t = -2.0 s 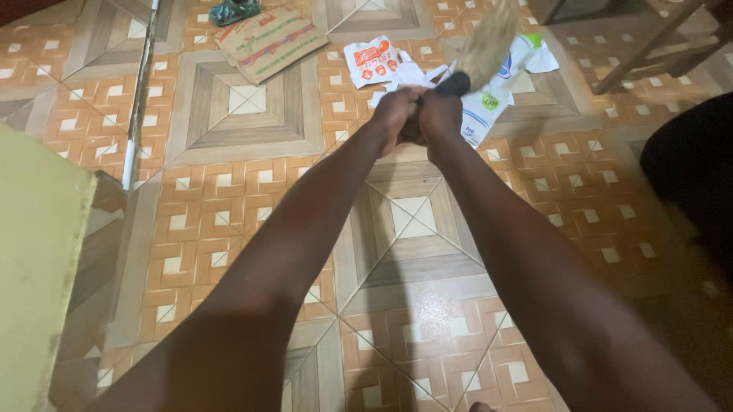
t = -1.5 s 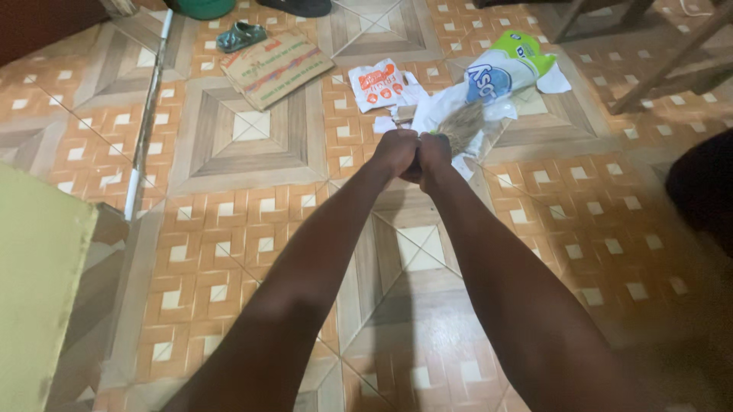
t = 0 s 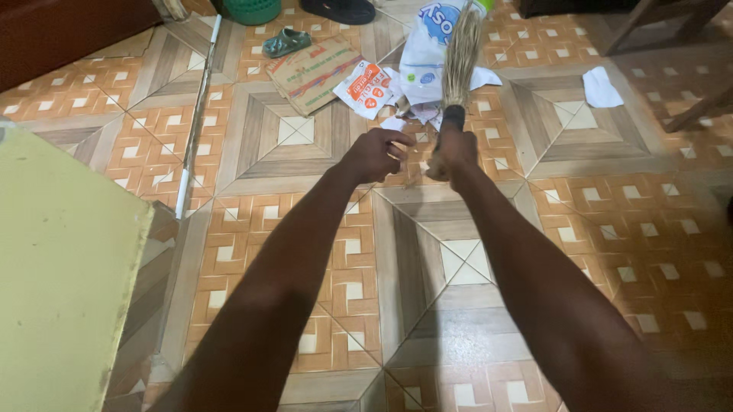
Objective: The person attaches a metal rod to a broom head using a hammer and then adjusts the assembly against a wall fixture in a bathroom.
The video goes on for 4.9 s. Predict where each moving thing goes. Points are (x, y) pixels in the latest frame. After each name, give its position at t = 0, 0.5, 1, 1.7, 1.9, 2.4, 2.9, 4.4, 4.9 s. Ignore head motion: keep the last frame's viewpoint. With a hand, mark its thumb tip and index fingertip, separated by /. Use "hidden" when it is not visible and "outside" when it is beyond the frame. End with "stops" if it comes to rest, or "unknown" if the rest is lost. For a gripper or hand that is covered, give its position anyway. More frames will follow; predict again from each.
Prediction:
straw hand broom with black grip: (455, 97) (442, 100) (469, 129) (483, 139) (459, 142) (464, 182) (478, 201) (405, 192) (430, 150)
left hand: (401, 165)/(414, 144) (440, 162)/(433, 113) (454, 177)/(470, 136) (470, 184)/(472, 145) (444, 186)/(452, 145) (435, 210)/(476, 185) (477, 225)/(491, 207) (450, 209)/(456, 179) (448, 198)/(450, 167)
right hand: (451, 113)/(448, 139) (445, 137)/(454, 145) (507, 158)/(514, 159) (506, 166)/(515, 169) (482, 159)/(493, 165) (526, 184)/(515, 175) (529, 209)/(523, 201) (475, 201)/(469, 192) (447, 178)/(455, 175)

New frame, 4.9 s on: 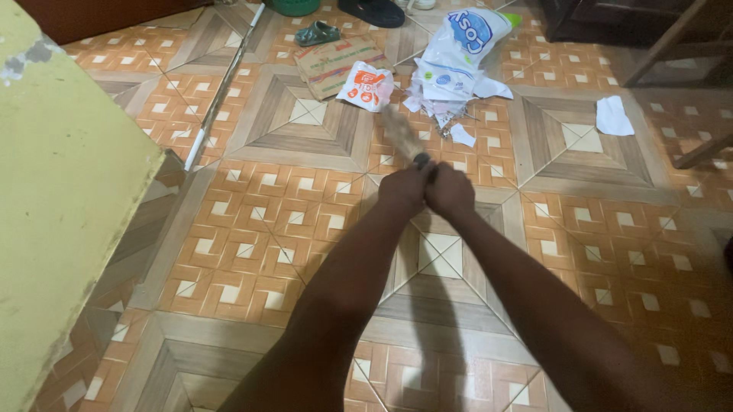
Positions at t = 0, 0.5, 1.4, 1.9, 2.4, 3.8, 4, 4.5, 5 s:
straw hand broom with black grip: (415, 151) (377, 188) (324, 172) (292, 150) (295, 124) (432, 99) (409, 92) (388, 59) (328, 100)
white and orange plastic mailer: (366, 86) (366, 86) (366, 86) (366, 86) (366, 86) (439, 56) (422, 57) stops
flat brown printed paper bag: (336, 64) (336, 64) (336, 64) (336, 64) (336, 64) (389, 45) (381, 36) stops
left hand: (422, 197)/(430, 169) (415, 203)/(421, 181) (352, 203)/(356, 194) (317, 194)/(314, 165) (288, 151)/(294, 146) (413, 150)/(417, 139) (405, 130)/(397, 128) (409, 104)/(408, 96) (365, 124)/(363, 121)
right hand: (424, 178)/(433, 178) (416, 203)/(424, 201) (355, 198)/(359, 202) (317, 170)/(330, 169) (300, 146)/(316, 155) (424, 110)/(440, 117) (413, 95)/(425, 108) (415, 74)/(415, 89) (371, 109)/(369, 109)

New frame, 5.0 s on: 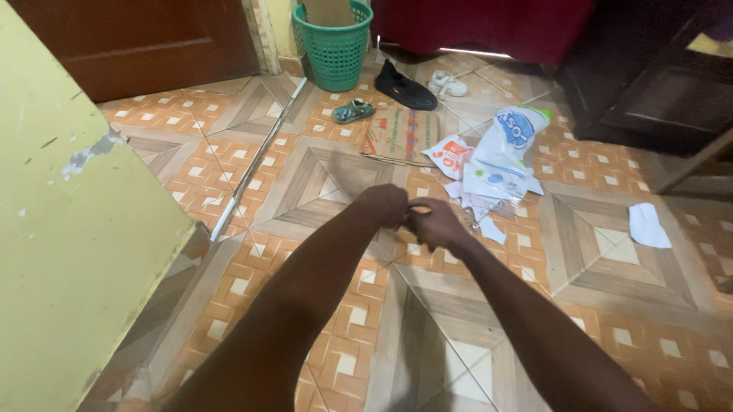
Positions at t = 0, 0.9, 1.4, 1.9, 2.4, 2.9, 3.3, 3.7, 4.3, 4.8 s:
straw hand broom with black grip: (361, 195) (387, 205) (439, 186) (496, 238) (516, 191) (491, 147) (474, 139) (450, 139) (492, 194) (506, 237)
white and blue Cosy plastic bag: (505, 151) (505, 151) (505, 151) (505, 151) (530, 135) (546, 127) (566, 143) stops
white and orange plastic mailer: (450, 156) (450, 156) (450, 156) (450, 156) (466, 129) (470, 135) stops
pile of white paper scraps: (479, 206) (479, 206) (479, 206) (479, 206) (493, 159) (503, 137) (531, 179) stops
left hand: (397, 223)/(394, 217) (403, 228)/(409, 218) (437, 220)/(449, 194) (479, 255)/(494, 250) (484, 253)/(498, 232) (463, 214)/(476, 199) (471, 196)/(478, 179) (457, 198)/(460, 190) (471, 235)/(479, 243) (469, 248)/(470, 260)
right hand: (408, 213)/(404, 210) (432, 220)/(429, 212) (469, 200)/(474, 199) (551, 248)/(544, 238) (540, 211)/(547, 200) (512, 163)/(521, 162) (497, 156)/(500, 158) (474, 174)/(473, 185) (475, 223)/(472, 228) (474, 230)/(463, 235)

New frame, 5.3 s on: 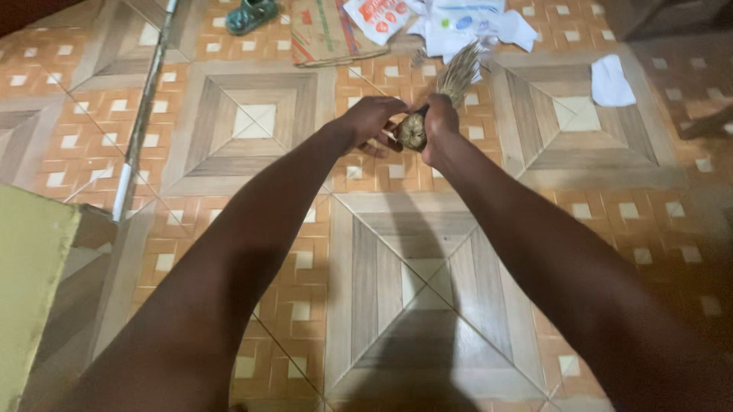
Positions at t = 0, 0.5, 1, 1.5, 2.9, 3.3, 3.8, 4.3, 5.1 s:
straw hand broom with black grip: (444, 94) (547, 109) (583, 135) (523, 117) (527, 201) (502, 102) (553, 106) (515, 106) (574, 88)
white sheet of paper: (612, 81) (612, 81) (580, 83) (504, 67) (522, 40) stops
left hand: (408, 104)/(410, 113) (501, 120)/(503, 131) (545, 159)/(543, 150) (497, 139)/(488, 145) (484, 191)/(476, 207) (473, 118)/(467, 137) (517, 117)/(513, 124) (490, 129)/(489, 140) (562, 88)/(548, 115)
right hand: (423, 98)/(418, 105) (516, 107)/(510, 114) (560, 138)/(556, 139) (508, 124)/(499, 138) (477, 183)/(464, 194) (485, 117)/(472, 123) (526, 107)/(517, 111) (496, 107)/(486, 116) (568, 91)/(551, 98)

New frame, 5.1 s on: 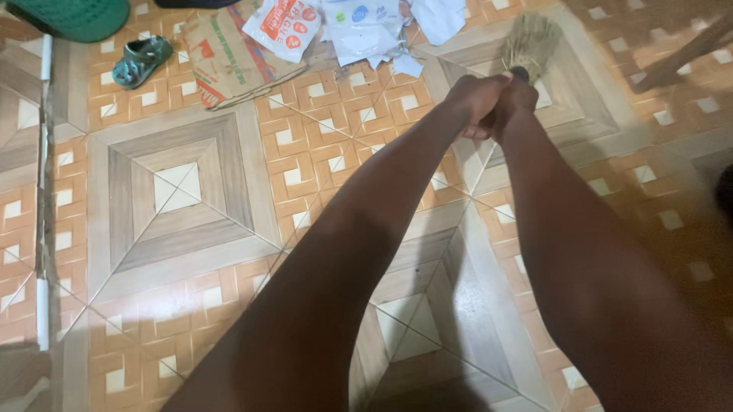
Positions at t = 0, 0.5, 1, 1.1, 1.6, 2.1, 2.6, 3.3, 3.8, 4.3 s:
straw hand broom with black grip: (521, 69) (411, 62) (323, 19) (324, 24) (338, 20) (366, 87) (289, 60) outside (244, 16) (205, 100)
white and blue Cosy plastic bag: (362, 16) (362, 16) outside outside outside outside outside stops
white and orange plastic mailer: (283, 24) (283, 24) (231, 10) (229, 12) (226, 25) (226, 25) (203, 19) (196, 23) stops
white sheet of paper: (440, 17) outside (276, 12) (272, 13) (281, 29) (281, 29) (247, 17) (245, 8) stops
pile of white paper scraps: (376, 50) (340, 40) (293, 34) (293, 40) (304, 59) (304, 59) (270, 11) (257, 28) stops
left hand: (507, 75)/(498, 106) (390, 88)/(390, 107) (318, 54)/(323, 70) (320, 53)/(325, 74) (336, 54)/(338, 74) (341, 115)/(342, 133) (277, 94)/(274, 101) (266, 54)/(274, 51) (251, 27)/(261, 35) (211, 91)/(216, 116)
right hand: (514, 72)/(497, 81) (401, 79)/(401, 89) (328, 37)/(328, 54) (330, 41)/(333, 57) (347, 48)/(346, 60) (358, 112)/(344, 121) (294, 78)/(281, 91) (284, 18)/(294, 36) (275, 46)/(287, 54) (233, 124)/(245, 129)

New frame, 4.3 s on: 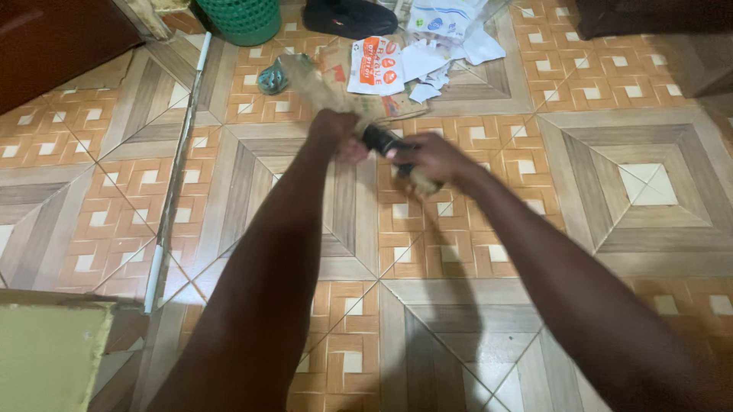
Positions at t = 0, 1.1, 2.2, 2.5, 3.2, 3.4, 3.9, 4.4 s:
straw hand broom with black grip: (360, 126) (377, 112) (268, 171) (337, 131) (303, 129) (303, 120) (349, 162) (428, 98)
flat brown printed paper bag: (361, 94) (408, 68) (422, 71) stops
small green sandal: (278, 76) (278, 76) (278, 76) (278, 76) (330, 63) (345, 57) (347, 40) (347, 40)
left hand: (361, 116)/(356, 139) (394, 130)/(401, 123) (303, 189)/(305, 178) (348, 159)/(352, 149) (308, 158)/(313, 141) (299, 163)/(304, 124) (364, 188)/(380, 158) (448, 144)/(438, 99)
right hand: (390, 157)/(392, 161) (402, 147)/(410, 146) (301, 200)/(301, 201) (342, 172)/(348, 166) (311, 154)/(317, 145) (316, 148)/(327, 141) (399, 172)/(393, 163) (451, 117)/(455, 106)

